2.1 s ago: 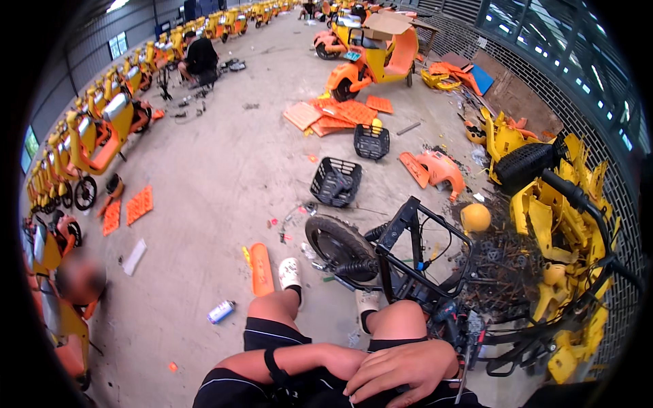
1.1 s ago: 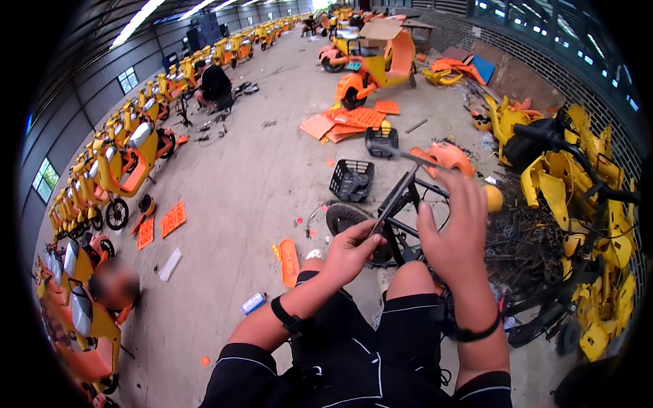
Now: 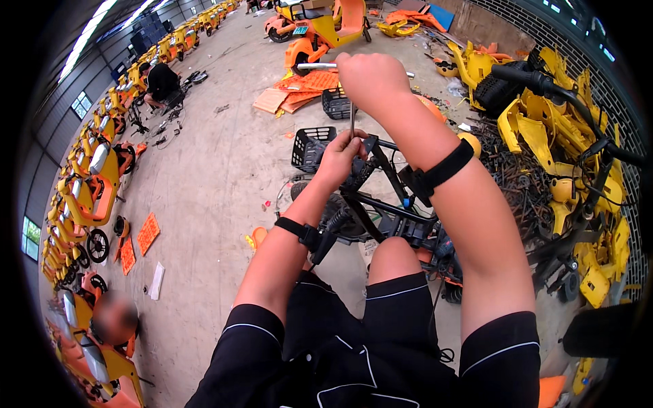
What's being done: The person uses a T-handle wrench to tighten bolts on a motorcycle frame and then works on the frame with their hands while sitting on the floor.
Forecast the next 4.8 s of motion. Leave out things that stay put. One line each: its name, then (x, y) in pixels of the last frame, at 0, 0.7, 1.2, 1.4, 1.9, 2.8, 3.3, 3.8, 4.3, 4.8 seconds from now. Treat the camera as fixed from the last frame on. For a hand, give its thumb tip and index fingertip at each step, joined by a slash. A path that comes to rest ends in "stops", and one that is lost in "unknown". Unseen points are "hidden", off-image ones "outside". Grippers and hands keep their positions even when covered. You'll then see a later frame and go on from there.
metal T-handle wrench: (352, 114) (347, 119) (349, 114) (349, 113) (350, 113) (322, 105) (299, 103) (297, 108) (307, 99) (320, 109)
left hand: (358, 139)/(366, 138) (356, 132)/(359, 148) (355, 140)/(359, 154) (357, 137)/(362, 155) (361, 141)/(364, 157) (352, 146)/(359, 148) (358, 143)/(366, 147) (358, 145)/(367, 150) (355, 142)/(365, 147) (347, 141)/(362, 147)
right hand: (351, 72)/(354, 71) (328, 72)/(335, 71) (328, 70)/(334, 69) (328, 68)/(334, 67) (320, 61)/(334, 65) (296, 67)/(305, 69) (274, 80)/(284, 81) (276, 80)/(284, 82) (295, 64)/(277, 84) (301, 65)/(278, 65)

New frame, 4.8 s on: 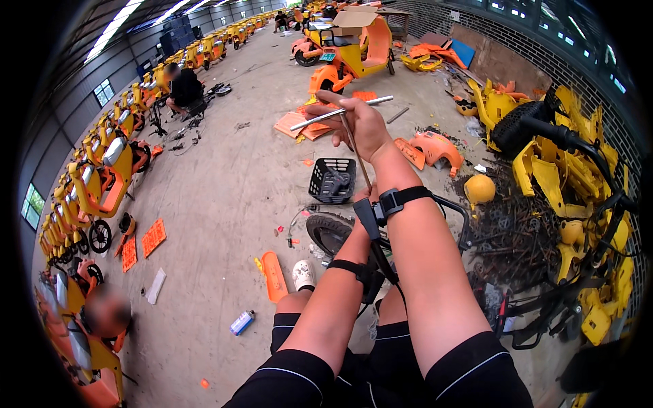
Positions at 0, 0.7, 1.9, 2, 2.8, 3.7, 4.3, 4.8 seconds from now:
metal T-handle wrench: (354, 146) (369, 152) (374, 162) (380, 160) (361, 157) (374, 148) (378, 146) (370, 151)
left hand: (374, 180)/(388, 187) (381, 177)/(391, 194) (384, 181)/(385, 200) (385, 181)/(386, 200) (381, 179)/(388, 190) (383, 181)/(386, 197) (385, 183)/(387, 198) (386, 185)/(388, 201)
right hand: (345, 100)/(318, 96) (364, 100)/(341, 115) (377, 95)/(364, 111) (384, 93)/(369, 112) (337, 100)/(333, 85) (370, 94)/(361, 87) (388, 87)/(364, 90) (364, 92)/(342, 92)

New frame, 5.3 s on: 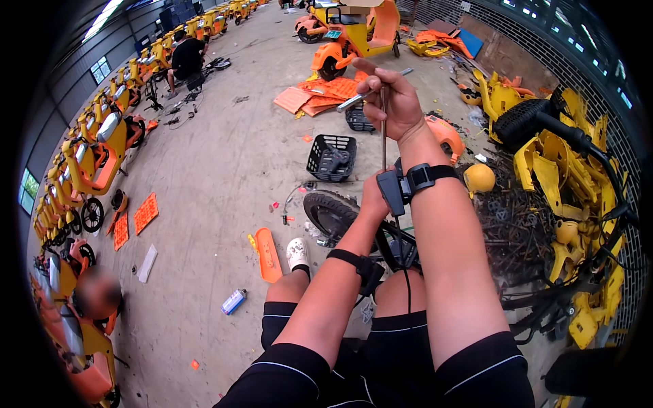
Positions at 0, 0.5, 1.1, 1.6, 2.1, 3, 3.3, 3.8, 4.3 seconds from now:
metal T-handle wrench: (384, 128) (395, 131) (383, 123) (381, 134) (370, 126) (389, 130) (403, 126) (389, 128) (394, 133)
left hand: (396, 171)/(397, 182) (393, 169)/(395, 180) (393, 168)/(394, 178) (388, 165)/(389, 181) (377, 160)/(383, 182) (386, 165)/(390, 183) (392, 168)/(392, 188) (390, 163)/(393, 181) (392, 166)/(394, 177)
right hand: (383, 69)/(356, 66) (405, 85)/(441, 88) (357, 80)/(370, 85) (400, 70)/(370, 67) (398, 98)/(440, 73) (388, 68)/(360, 69) (397, 102)/(417, 76) (401, 68)/(386, 89) (407, 70)/(414, 88)

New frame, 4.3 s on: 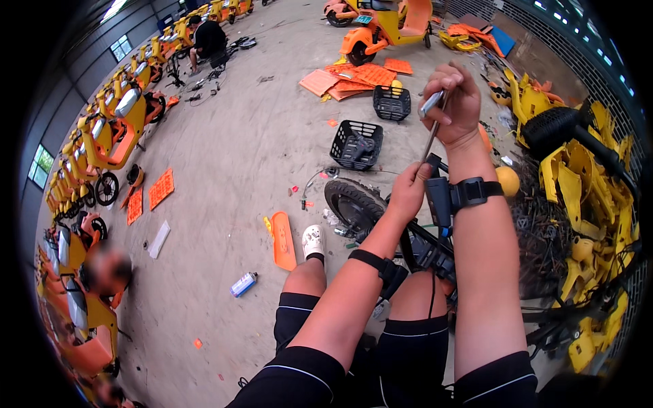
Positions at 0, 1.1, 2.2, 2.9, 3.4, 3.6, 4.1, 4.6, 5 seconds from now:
metal T-handle wrench: (434, 131) (416, 121) (411, 114) (418, 117) (387, 112) (393, 123) (414, 127) (424, 136) (429, 132)
left hand: (426, 165)/(426, 176) (417, 160)/(417, 181) (410, 158)/(418, 175) (415, 173)/(415, 173) (409, 169)/(409, 161) (412, 176)/(409, 170) (431, 163)/(433, 146) (435, 144)/(444, 136) (443, 137)/(440, 124)
right hand: (455, 63)/(464, 85) (418, 188)/(407, 203) (416, 193)/(406, 203) (420, 182)/(407, 200) stops

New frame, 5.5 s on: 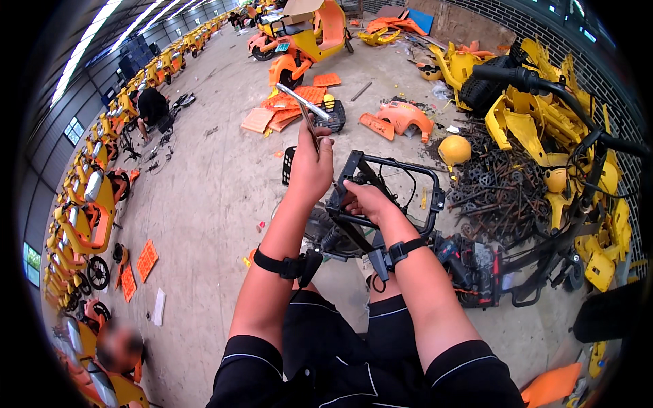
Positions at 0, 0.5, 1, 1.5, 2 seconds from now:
metal T-handle wrench: (314, 140) (327, 136) (330, 131) (322, 127) (313, 131)
left hand: (325, 140)/(315, 118) (331, 146)/(334, 134) (335, 146)/(333, 135) (329, 142)/(332, 142) (324, 141)/(326, 142)

